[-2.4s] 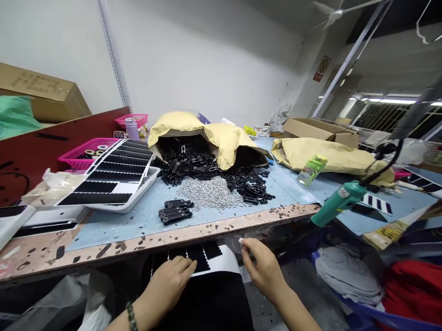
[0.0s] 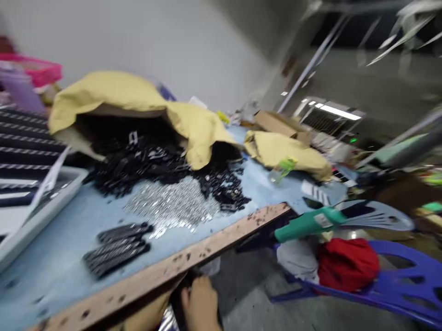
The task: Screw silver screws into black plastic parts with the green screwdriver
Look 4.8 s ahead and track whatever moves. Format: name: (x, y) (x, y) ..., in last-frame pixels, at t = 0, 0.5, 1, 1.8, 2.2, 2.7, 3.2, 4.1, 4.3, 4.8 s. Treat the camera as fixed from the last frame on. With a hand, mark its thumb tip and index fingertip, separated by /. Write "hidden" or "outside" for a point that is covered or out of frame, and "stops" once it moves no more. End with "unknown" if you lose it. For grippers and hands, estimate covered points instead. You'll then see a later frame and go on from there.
bunch of black plastic arms: (117, 248) (117, 248) (117, 248) (117, 248) (117, 248) (117, 248) (117, 248) (100, 258) (99, 248) (103, 262)
sheet of black adhesive pads: (171, 315) outside outside stops
strip of black adhesive pads: hidden (212, 290) (100, 301) (72, 330) (70, 330) (83, 317) (73, 319) (55, 323) stops
left hand: (185, 287)/(189, 273) (181, 315)/(191, 302) (116, 295)/(126, 268) outside/(96, 282) (54, 327)/(96, 281) (68, 310)/(103, 275) (39, 317)/(75, 271) (61, 310)/(95, 266) (50, 304)/(81, 256) (54, 316)/(87, 269)
right hand: (186, 286)/(190, 277) (217, 276)/(216, 286) (134, 288)/(131, 260) (111, 260)/(117, 275) (112, 260)/(118, 275) (116, 264)/(123, 275) (103, 271)/(92, 268) (107, 258)/(112, 244) (72, 286)/(45, 295) (106, 250)/(103, 253)

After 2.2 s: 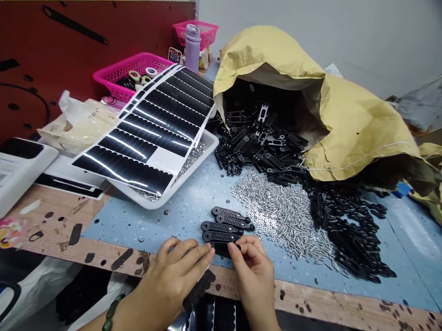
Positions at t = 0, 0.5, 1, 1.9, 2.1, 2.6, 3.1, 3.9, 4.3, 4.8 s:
strip of black adhesive pads: (200, 288) (207, 281) (202, 277) (193, 270) (192, 269) (190, 266) (196, 261) (204, 256) (207, 253) hidden
left hand: (190, 268)/(218, 253) (198, 261)/(221, 248) (188, 260)/(212, 238) (194, 256)/(219, 238) (192, 250)/(216, 226) (188, 253)/(211, 232) (192, 247)/(216, 228) (197, 234)/(213, 205) (205, 240)/(229, 221) (208, 239)/(230, 222)
right hand: (232, 242)/(232, 259) (231, 245)/(234, 261) (233, 260)/(227, 251) (229, 237)/(234, 225) (213, 259)/(199, 255) (226, 224)/(222, 223) (228, 224)/(225, 228) (240, 231)/(234, 224) (238, 215)/(234, 219) (239, 217)/(245, 212)

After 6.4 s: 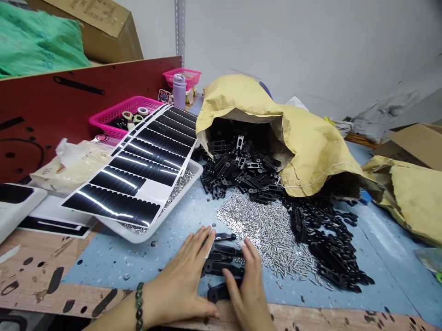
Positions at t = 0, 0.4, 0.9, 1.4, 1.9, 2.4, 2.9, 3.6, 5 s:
bunch of black plastic arms: (223, 262) (220, 256) (223, 261) (222, 282) (207, 268) (206, 271) (205, 264) (204, 265) (211, 263)
left hand: (213, 312)/(214, 233) (205, 278)/(219, 238) (208, 277)/(220, 239) (222, 284)/(226, 284) (205, 278)/(201, 231) (210, 284)/(192, 221) (187, 320)/(218, 300) (210, 326)/(218, 292) outside/(268, 330)
right hand: (234, 266)/(242, 242) (220, 278)/(218, 251) (218, 306)/(214, 274) (255, 288)/(243, 246) (219, 231)/(216, 247) (233, 268)/(228, 270) (226, 274)/(226, 281) (225, 271)/(222, 271) (268, 317)/(258, 308)

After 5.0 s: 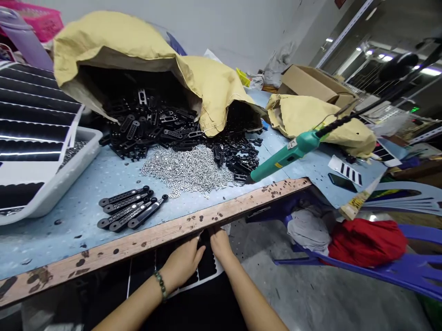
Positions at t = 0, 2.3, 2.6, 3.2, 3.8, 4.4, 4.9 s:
bunch of black plastic arms: (131, 210) (131, 210) (131, 210) (122, 212) (125, 212) (114, 214) (113, 214)
sheet of black adhesive pads: (176, 271) (151, 269) stops
strip of black adhesive pads: hidden hidden (109, 251) (104, 254) (109, 245) (99, 248) (90, 251)

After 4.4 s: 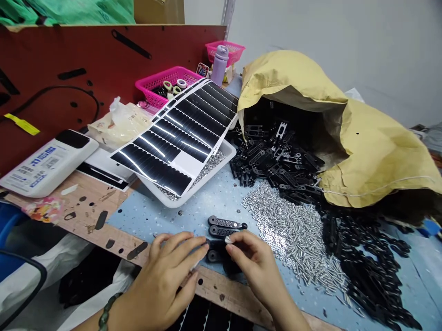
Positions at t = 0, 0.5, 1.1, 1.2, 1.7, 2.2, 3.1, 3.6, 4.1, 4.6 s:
bunch of black plastic arms: (224, 243) (223, 242) (222, 241) (222, 241) (222, 242) (225, 235) (222, 241) (226, 242) (237, 250) (233, 244)
sheet of black adhesive pads: (207, 316) (207, 316) (207, 316) (207, 316) (207, 316) (207, 316) (207, 316) (207, 316) (207, 316) outside
left hand: (190, 266)/(211, 248) (194, 269)/(214, 250) (198, 271)/(215, 250) (197, 271)/(215, 251) (199, 275)/(215, 249) (199, 263)/(213, 242) (202, 251)/(225, 233) (202, 246)/(223, 235) (224, 290)/(246, 280) outside
right hand: (230, 244)/(228, 246) (225, 243)/(224, 246) (224, 241)/(224, 245) (223, 242)/(223, 245) (224, 243)/(222, 245) (225, 264)/(218, 271) (232, 232)/(229, 232) (254, 255)/(242, 237) outside/(312, 324) outside

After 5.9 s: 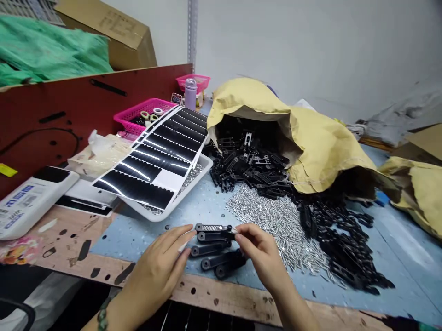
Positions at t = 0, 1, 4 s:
left hand: (186, 252)/(197, 233) (193, 238)/(206, 226) unknown
right hand: (235, 233)/(232, 236) (219, 225)/(224, 213) (307, 203)/(303, 199)

